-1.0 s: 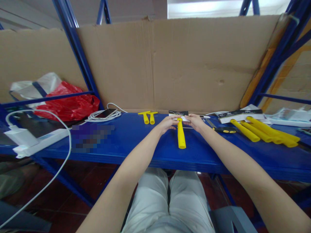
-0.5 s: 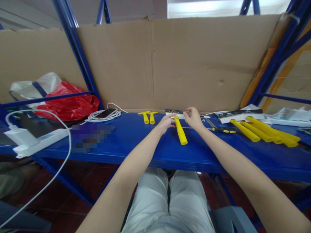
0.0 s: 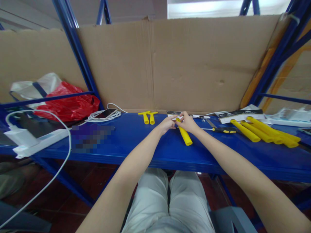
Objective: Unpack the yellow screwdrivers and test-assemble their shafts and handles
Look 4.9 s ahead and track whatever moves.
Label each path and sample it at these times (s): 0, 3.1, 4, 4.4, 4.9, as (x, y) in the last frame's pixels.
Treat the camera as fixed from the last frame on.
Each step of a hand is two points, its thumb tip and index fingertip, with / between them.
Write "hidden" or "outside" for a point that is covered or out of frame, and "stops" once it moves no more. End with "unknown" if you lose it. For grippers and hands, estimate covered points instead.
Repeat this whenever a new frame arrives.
yellow scraper with black-and-white card sleeve: (183, 129) (246, 122) (247, 125) stops
yellow T-shaped scraper handle: (152, 118) (152, 118) (155, 117) (162, 119) (162, 120)
left hand: (173, 127)/(179, 114) (178, 124)/(181, 121) (160, 124)/(162, 121) (167, 123)/(167, 123) (166, 123)/(165, 119)
right hand: (176, 122)/(178, 116) (234, 110)/(234, 110) (211, 116)/(208, 116) stops

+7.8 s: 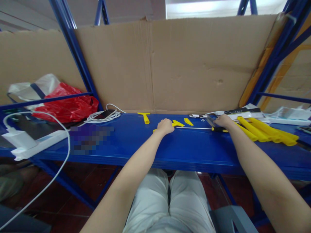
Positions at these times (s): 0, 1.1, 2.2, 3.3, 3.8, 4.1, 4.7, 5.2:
left hand: (170, 127)/(171, 127) (173, 125)/(176, 120) (174, 125)/(179, 117) (177, 124)/(183, 121) (178, 124)/(182, 120) (178, 124)/(183, 120) (182, 126)/(187, 122) (181, 125)/(186, 121)
right hand: (214, 121)/(215, 124) (189, 121)/(190, 123) (184, 125)/(188, 124) (183, 124)/(186, 124) (182, 126)/(186, 126) (184, 124)/(187, 123) (184, 118)/(186, 120) (190, 116)/(189, 120)

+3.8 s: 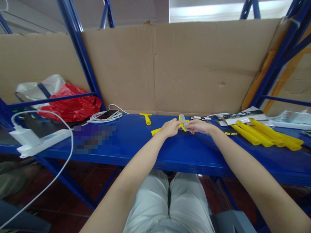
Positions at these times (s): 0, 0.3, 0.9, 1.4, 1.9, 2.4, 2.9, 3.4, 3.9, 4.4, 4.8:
small yellow clamp plate: hidden hidden hidden hidden (189, 123) (192, 122) (201, 117) (196, 117) (192, 118) (189, 120) (184, 122)
left hand: (179, 126)/(183, 122) (180, 126)/(184, 121) (183, 128)/(189, 123) (183, 127)/(188, 123) (180, 127)/(184, 123) (180, 127)/(183, 123) (180, 127)/(184, 122) (179, 126)/(183, 123) (180, 127)/(183, 122) (180, 128)/(180, 116) (179, 127)/(179, 114)
right hand: (183, 128)/(187, 128) (185, 125)/(188, 125) (186, 119)/(187, 121) (191, 118)/(191, 122) (189, 126)/(191, 127) (196, 124)/(195, 124) (201, 112)/(199, 112) (196, 118)/(192, 117) (191, 117)/(191, 118) (188, 118)/(188, 119) (184, 121)/(185, 122)

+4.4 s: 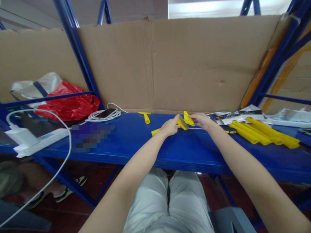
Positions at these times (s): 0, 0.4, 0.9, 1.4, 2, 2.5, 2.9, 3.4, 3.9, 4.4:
small yellow clamp plate: (188, 118) (183, 120) (189, 115) (187, 117) (184, 120) stops
left hand: (179, 126)/(179, 115) (178, 126)/(178, 113) (179, 125)/(183, 119) (179, 124)/(183, 121) (179, 125)/(182, 124) (180, 124)/(181, 126) (182, 120)/(179, 125) (182, 120)/(179, 122) (179, 122)/(178, 121) (180, 122)/(180, 122)
right hand: (187, 117)/(188, 117) (183, 119)/(184, 121) (189, 115)/(189, 115) (187, 116)/(187, 116) (184, 119)/(183, 120) stops

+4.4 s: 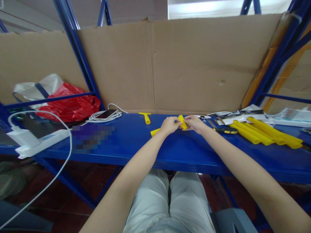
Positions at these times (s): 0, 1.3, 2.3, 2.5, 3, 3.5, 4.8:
small yellow clamp plate: (183, 122) (180, 120) (181, 123) (181, 124) (182, 123) (183, 120) (188, 126)
left hand: (181, 123)/(180, 122) (182, 129)/(180, 119) (182, 133)/(180, 121) (182, 132)/(180, 122) (181, 131)/(183, 121) (179, 125)/(183, 118) (183, 130)/(188, 124)
right hand: (183, 121)/(184, 118) (182, 120)/(183, 119) (181, 123)/(180, 115) (181, 124)/(181, 115) (181, 122)/(181, 116) (183, 120)/(182, 117) (207, 123)/(202, 120)

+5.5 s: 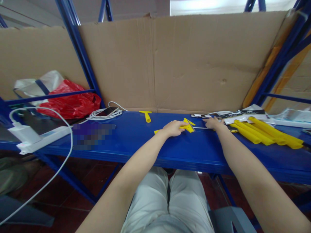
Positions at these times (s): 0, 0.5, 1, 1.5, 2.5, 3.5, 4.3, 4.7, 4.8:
left hand: (184, 130)/(189, 124) (184, 130)/(189, 124) (184, 129)/(188, 124) (183, 130)/(188, 124) (183, 128)/(187, 123) (181, 127)/(182, 119) stops
right hand: (207, 124)/(202, 120) (205, 124)/(204, 125) (188, 118)/(189, 119) (187, 121)/(187, 122) (186, 119)/(186, 112) (182, 124)/(181, 117) (181, 124)/(179, 119) stops

